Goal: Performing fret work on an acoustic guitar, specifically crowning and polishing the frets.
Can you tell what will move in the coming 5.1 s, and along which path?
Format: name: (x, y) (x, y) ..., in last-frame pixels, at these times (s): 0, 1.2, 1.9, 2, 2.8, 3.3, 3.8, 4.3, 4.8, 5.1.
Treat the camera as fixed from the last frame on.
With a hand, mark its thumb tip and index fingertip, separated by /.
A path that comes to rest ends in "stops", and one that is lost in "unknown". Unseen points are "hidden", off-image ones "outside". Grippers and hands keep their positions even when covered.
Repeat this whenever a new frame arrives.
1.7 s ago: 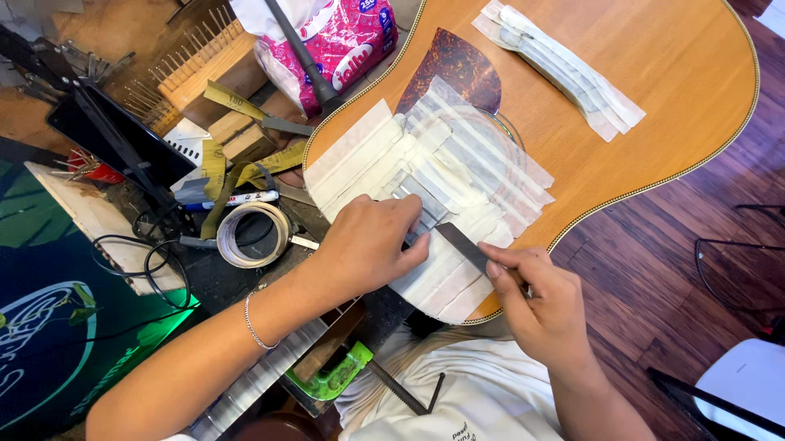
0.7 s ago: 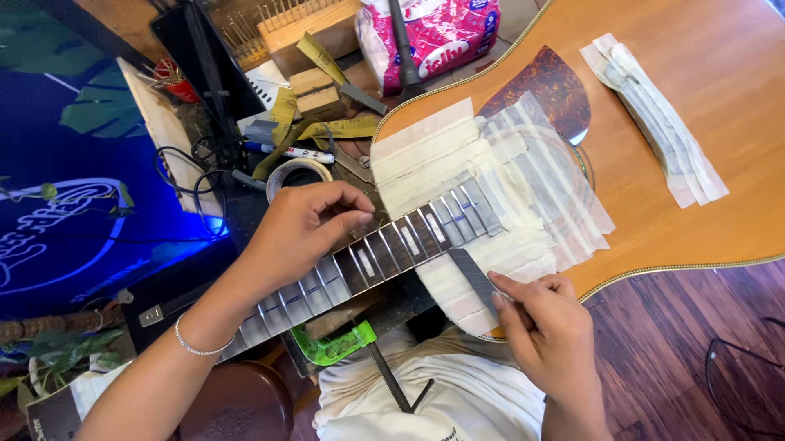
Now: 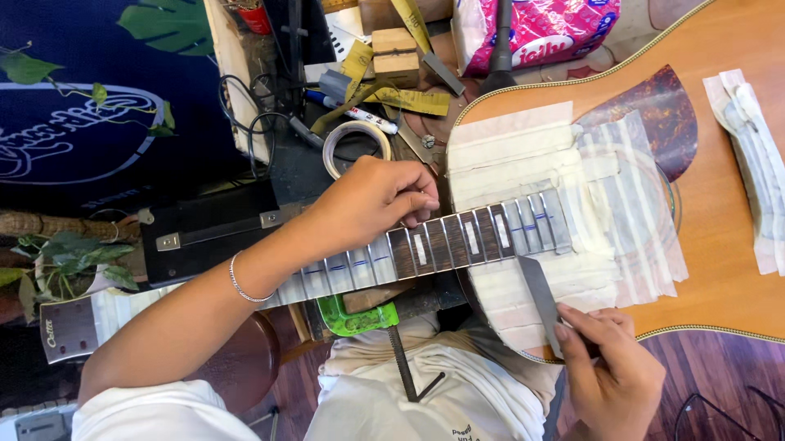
steel snap-off cutter blade: (545, 305) (560, 279) stops
left hand: (432, 200)/(430, 211) (419, 165)/(392, 177) (397, 155)/(399, 152) (389, 164)/(389, 161) (365, 246)/(367, 244) (372, 237)/(368, 238) (364, 242)/(365, 244) (370, 244)/(368, 239) (373, 245)/(364, 244) (368, 245)/(372, 240)
right hand: (560, 326)/(564, 311) (589, 288)/(601, 271) (390, 359)/(379, 345) (375, 357)/(367, 344) (440, 264)/(412, 254) (448, 260)/(428, 247) (450, 263)/(425, 251) (447, 264)/(427, 285) (446, 266)/(430, 298) (444, 267)/(428, 293)

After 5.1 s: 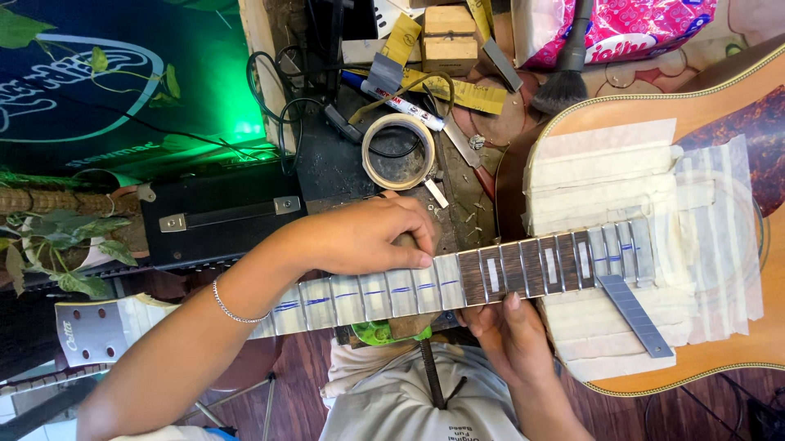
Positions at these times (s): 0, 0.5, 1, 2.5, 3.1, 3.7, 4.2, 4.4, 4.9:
left hand: (427, 266)/(428, 259) (426, 264)/(420, 265) (427, 264)/(424, 263) (418, 236)/(420, 244) (425, 249)/(410, 252) (427, 257)/(413, 262) (426, 243)/(412, 252) (423, 270)/(414, 260) (429, 264)/(413, 253)
right hand: (510, 296)/(483, 317) (510, 298)/(485, 327) (510, 298)/(486, 326) (512, 297)/(484, 330) (510, 298)/(485, 328) (510, 299)/(480, 323) (509, 297)/(480, 324) (513, 293)/(470, 313) (445, 310)/(442, 311)

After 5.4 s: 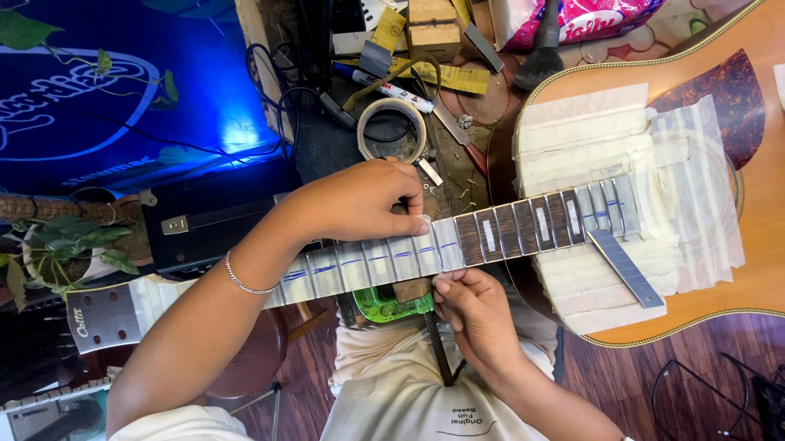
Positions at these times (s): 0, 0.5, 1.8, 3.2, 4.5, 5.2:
short masking tape strip with blue mark: (426, 250) (427, 250) (429, 250) (432, 253) (412, 207) (426, 237)
left hand: (425, 232)/(413, 224) (427, 231)/(413, 223) (428, 230)/(420, 206) (441, 303)/(431, 275) (392, 187)/(395, 192) (424, 238)/(433, 204)
right hand: (439, 281)/(437, 282) (439, 277)/(443, 283) (443, 290)/(440, 291) (569, 307)/(558, 294) (578, 298)/(567, 285) (578, 297)/(566, 285)

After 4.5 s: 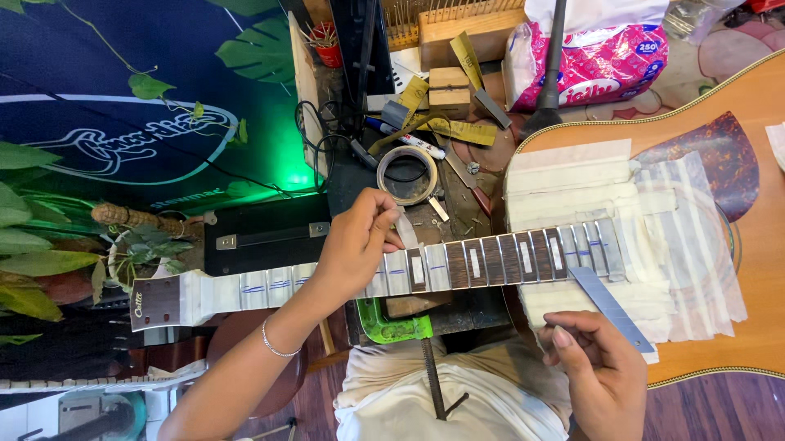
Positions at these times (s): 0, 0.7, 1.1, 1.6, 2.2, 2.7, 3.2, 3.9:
short masking tape strip with blue mark: (406, 230) (414, 256) (418, 275) (415, 283) (428, 336) (457, 326) (429, 328) (433, 316)
left hand: (391, 212)/(394, 217) (412, 256)/(425, 229) (413, 258)/(415, 259) (407, 278)/(415, 263) (424, 330)/(428, 309) (420, 344)/(424, 320) (433, 334)/(438, 312) (412, 306)/(409, 310)
right hand: (558, 330)/(550, 318) (559, 330)/(550, 318) (561, 329)/(552, 319) (559, 333)/(551, 321) (440, 337)/(441, 325) (468, 319)/(463, 316) (447, 323)/(431, 328) (439, 321)/(423, 325)

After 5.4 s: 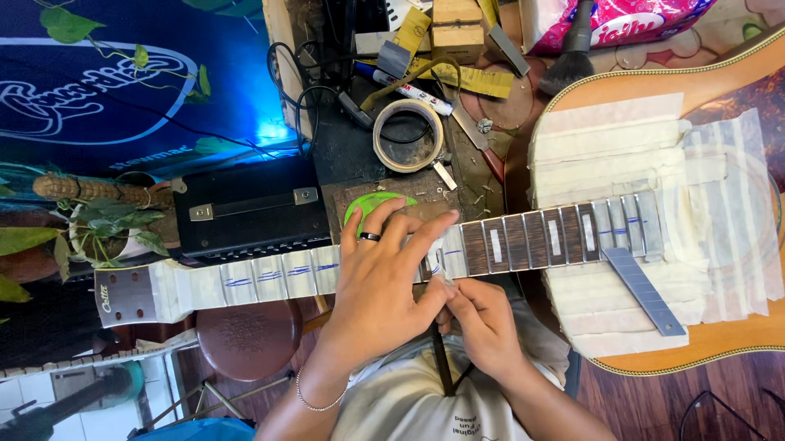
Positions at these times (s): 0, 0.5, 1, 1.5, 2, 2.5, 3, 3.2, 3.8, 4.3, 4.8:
short masking tape strip with blue mark: (438, 267) (438, 266) (438, 265) (438, 264) (437, 267) (439, 264) (503, 254) (442, 259) (436, 265) stops
left hand: (440, 277)/(454, 217) (443, 282)/(460, 219) (438, 276)/(459, 214) (436, 274)/(463, 213) (434, 275)/(464, 218) (432, 257)/(446, 212) (423, 255)/(441, 214) (424, 267)/(443, 217) (438, 277)/(454, 214) stops
right hand: (448, 285)/(445, 322) (446, 286)/(446, 321) (446, 285)/(445, 319) (448, 285)/(445, 319) (447, 285)/(446, 320) (450, 283)/(440, 316) (515, 288)/(488, 309) (454, 284)/(440, 312) (448, 285)/(442, 326) stops

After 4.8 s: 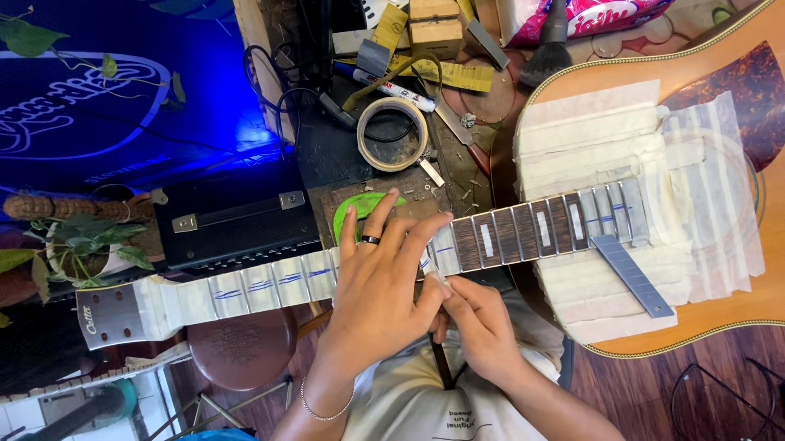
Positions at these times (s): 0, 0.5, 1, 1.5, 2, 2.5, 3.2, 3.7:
short masking tape strip with blue mark: (427, 262) (425, 259) (422, 247) (422, 246) (423, 246) (426, 247) (420, 222) (414, 210)
left hand: (432, 278)/(446, 218) (422, 272)/(430, 220) (424, 270)/(427, 270) (423, 263)/(427, 268) (427, 268)/(431, 270) (425, 264)/(428, 261) (407, 221)/(409, 215) (395, 202)/(395, 196)
right hand: (442, 285)/(439, 323) (447, 284)/(434, 311) (451, 274)/(457, 293) (453, 275)/(460, 290) (453, 271)/(455, 288) (505, 275)/(492, 311) (542, 299)/(527, 335) (548, 303)/(536, 337)

